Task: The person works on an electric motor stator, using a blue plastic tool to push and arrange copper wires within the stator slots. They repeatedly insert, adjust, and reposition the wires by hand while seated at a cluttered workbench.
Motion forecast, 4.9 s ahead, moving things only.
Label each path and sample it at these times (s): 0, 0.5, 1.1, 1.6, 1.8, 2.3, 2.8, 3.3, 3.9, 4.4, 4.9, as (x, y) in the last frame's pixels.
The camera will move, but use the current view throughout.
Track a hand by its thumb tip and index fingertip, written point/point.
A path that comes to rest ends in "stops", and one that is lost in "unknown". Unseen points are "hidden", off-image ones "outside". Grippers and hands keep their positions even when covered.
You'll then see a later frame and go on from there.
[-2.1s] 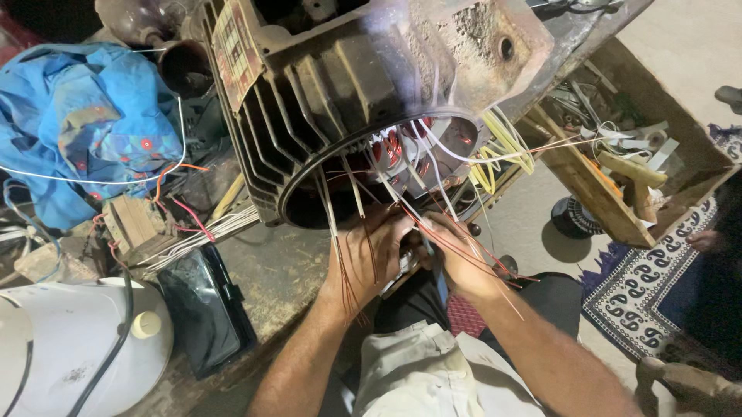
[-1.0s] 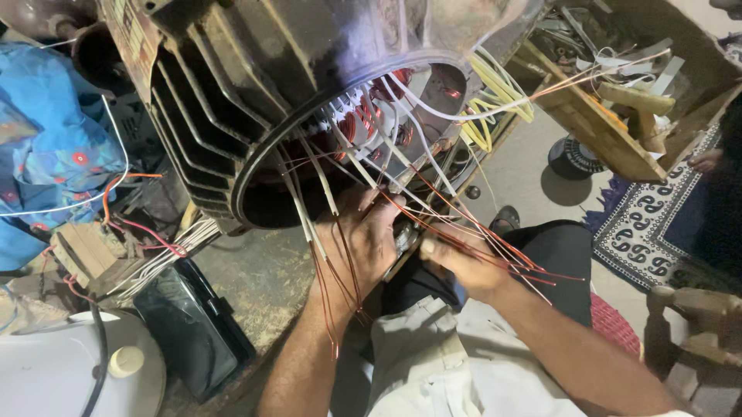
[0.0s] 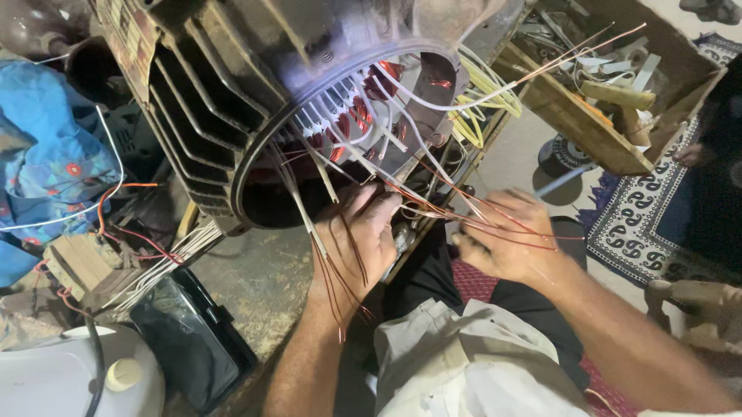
blue flat blade tool: (543, 191) hidden hidden hidden hidden (476, 263) (514, 310) (504, 319) (510, 319) (502, 313) (500, 308)
white-sleeved copper wire leads: (403, 206) (410, 193) (412, 188) (409, 187) (411, 200) (399, 208) (350, 215) (328, 208) (374, 173) (373, 154) (287, 240)
left hand: (384, 209)/(394, 194) (395, 201)/(394, 194) (392, 199)/(398, 188) (391, 199)/(395, 188) (390, 202)/(396, 187) (379, 211)/(389, 200) (349, 221)/(363, 204) (312, 226)/(319, 202) (392, 209)/(416, 180) (411, 192)/(428, 152) (292, 252)/(281, 233)
right hand: (455, 239)/(473, 232) (448, 234)/(436, 187) (452, 220)/(452, 177) (487, 199)/(487, 180) (467, 209)/(467, 212) (482, 185)/(475, 202) (492, 245)/(477, 248) (469, 258)/(459, 259) (476, 252)/(465, 257) (473, 258)/(460, 257) (464, 258)/(453, 251)

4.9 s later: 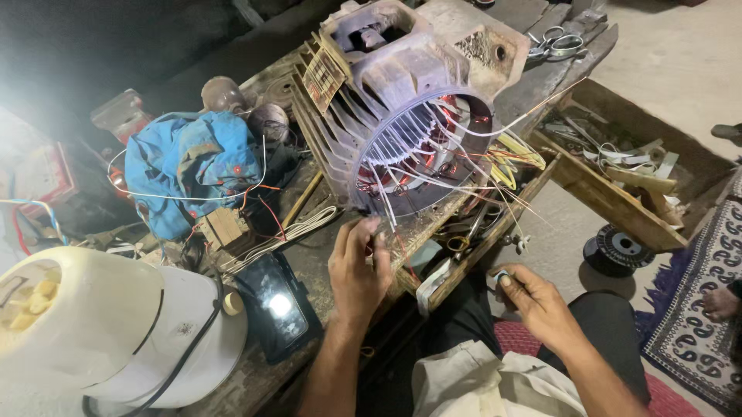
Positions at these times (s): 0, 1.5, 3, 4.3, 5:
blue flat blade tool: (536, 330) (530, 268) (471, 201) hidden hidden
white-sleeved copper wire leads: (378, 225) (411, 203) (413, 211) (418, 220) (419, 222)
left hand: (379, 235)/(376, 217) (406, 226)/(417, 205) (402, 220)/(417, 215) (396, 225)/(413, 209) (400, 226)/(412, 207)
right hand: (503, 282)/(493, 278) (466, 252)/(467, 243) (450, 206)/(460, 189) (450, 263)/(469, 265) (451, 237)/(450, 251)

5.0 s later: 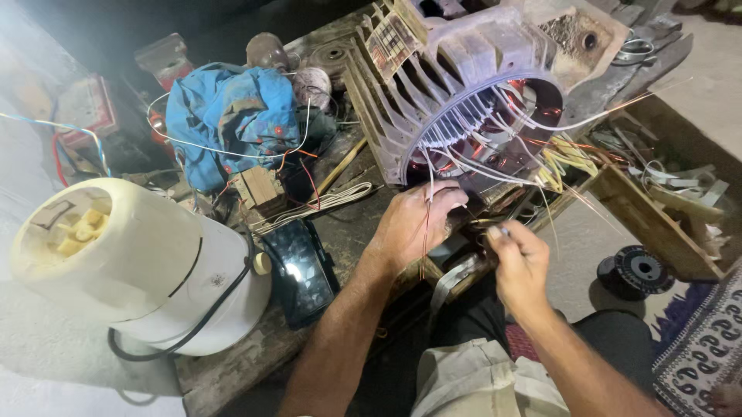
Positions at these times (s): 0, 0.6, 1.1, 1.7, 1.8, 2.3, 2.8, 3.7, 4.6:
blue flat blade tool: hidden (586, 187) (580, 230) (574, 273) (502, 244) (470, 268) (520, 251) (629, 214) hidden
white-sleeved copper wire leads: (466, 213) (462, 212) (431, 199) (446, 196) (457, 197) (468, 199) (473, 207) stops
left hand: (446, 215)/(464, 196) (444, 223)/(461, 199) (432, 218)/(442, 204) (443, 218)/(466, 195) (456, 218)/(477, 194) (456, 209)/(470, 187) (451, 216)/(469, 194) stops
right hand: (496, 233)/(493, 247) (472, 231)/(486, 213) (541, 274)/(556, 267) (499, 250)/(511, 246) (480, 245)/(491, 248) (482, 197)/(467, 218) (518, 245)/(531, 236) (504, 260)/(518, 254) (533, 257)/(520, 263)

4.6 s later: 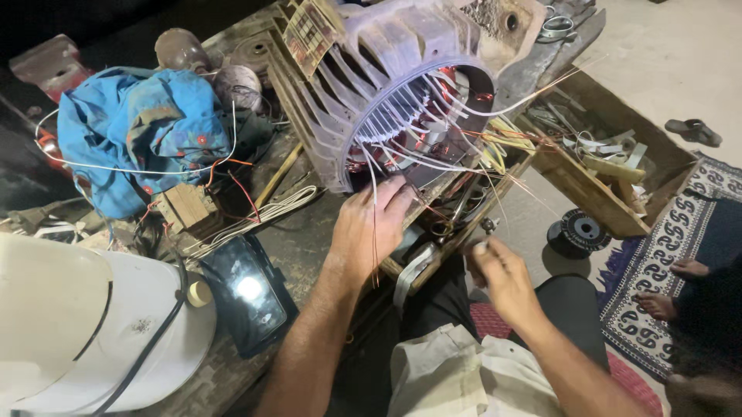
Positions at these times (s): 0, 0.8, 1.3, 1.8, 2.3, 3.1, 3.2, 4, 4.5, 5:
blue flat blade tool: hidden (477, 294) (497, 272) (522, 321) (479, 289) (468, 293) (478, 299) (479, 282) (525, 311) (502, 307)
white-sleeved copper wire leads: (417, 202) (416, 204) (416, 205) (423, 204) (410, 198) (417, 199) (419, 201) (411, 210) (416, 222) (418, 217)
left hand: (398, 207)/(409, 190) (403, 216)/(411, 195) (396, 214)/(411, 195) (400, 217)/(416, 195) (406, 201)/(405, 200) (410, 213)/(412, 201) (411, 213)/(417, 198) (396, 225)/(413, 200) (393, 223)/(411, 207) (405, 218)/(413, 206)
right hand: (479, 244)/(469, 251) (434, 221)/(425, 210) (435, 215)/(422, 211) (461, 257)/(450, 248) (421, 215)/(422, 190) (422, 223)/(426, 193) (432, 228)/(437, 202) (419, 222)/(407, 215) (467, 248)/(452, 237) (443, 249)/(433, 246)

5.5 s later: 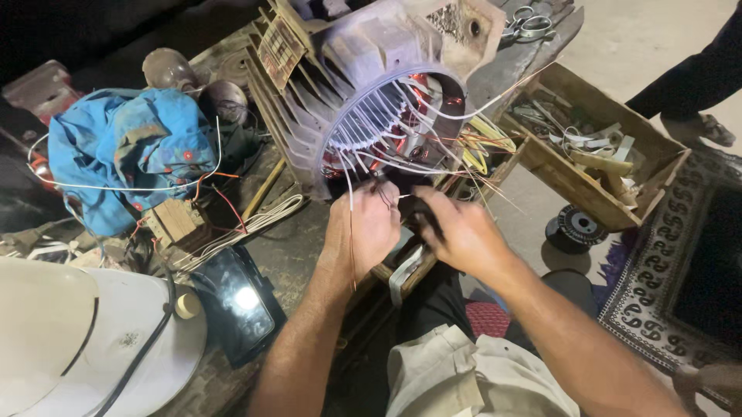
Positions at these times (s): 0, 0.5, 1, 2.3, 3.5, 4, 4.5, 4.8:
blue flat blade tool: (477, 295) (467, 285) (456, 275) (531, 200) (506, 171) (490, 257) (449, 279) (425, 292)
white-sleeved copper wire leads: (401, 197) (405, 198) (401, 204) (402, 212) (395, 212) (406, 213) stops
left hand: (391, 206)/(388, 198) (390, 209)/(394, 198) (385, 211)/(399, 197) (377, 221)/(395, 202) (379, 225)/(393, 203) (381, 214)/(400, 198) stops
right hand: (424, 227)/(419, 190) (461, 217)/(455, 197) (413, 213)/(406, 220) (446, 253)/(457, 241) (410, 227)/(415, 213) (421, 249)/(429, 239) (439, 236)/(435, 254) (428, 227)/(418, 252)

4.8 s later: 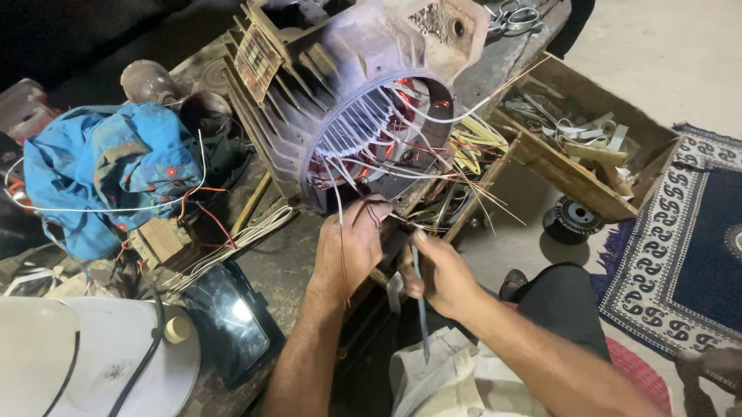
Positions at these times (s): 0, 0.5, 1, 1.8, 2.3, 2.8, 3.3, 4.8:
blue flat blade tool: (421, 301) (467, 270) (500, 179) (521, 290) (477, 272) hidden hidden hidden
white-sleeved copper wire leads: (394, 215) (393, 212) (388, 220) (357, 200) (355, 200) (379, 212) (385, 207) (400, 212)
left hand: (375, 223)/(389, 206) (372, 222)/(387, 208) (371, 229)/(385, 212) (341, 210)/(364, 201) (361, 210)/(369, 198) (378, 217)/(375, 208) (375, 216)/(375, 205) (381, 215)/(381, 208)
right hand: (421, 234)/(412, 259) (470, 214)/(464, 232) (403, 238)/(412, 225) (469, 266)/(470, 251) (440, 259)/(437, 243) (414, 232)/(394, 202) (411, 225)/(402, 198) (424, 229)/(420, 230)

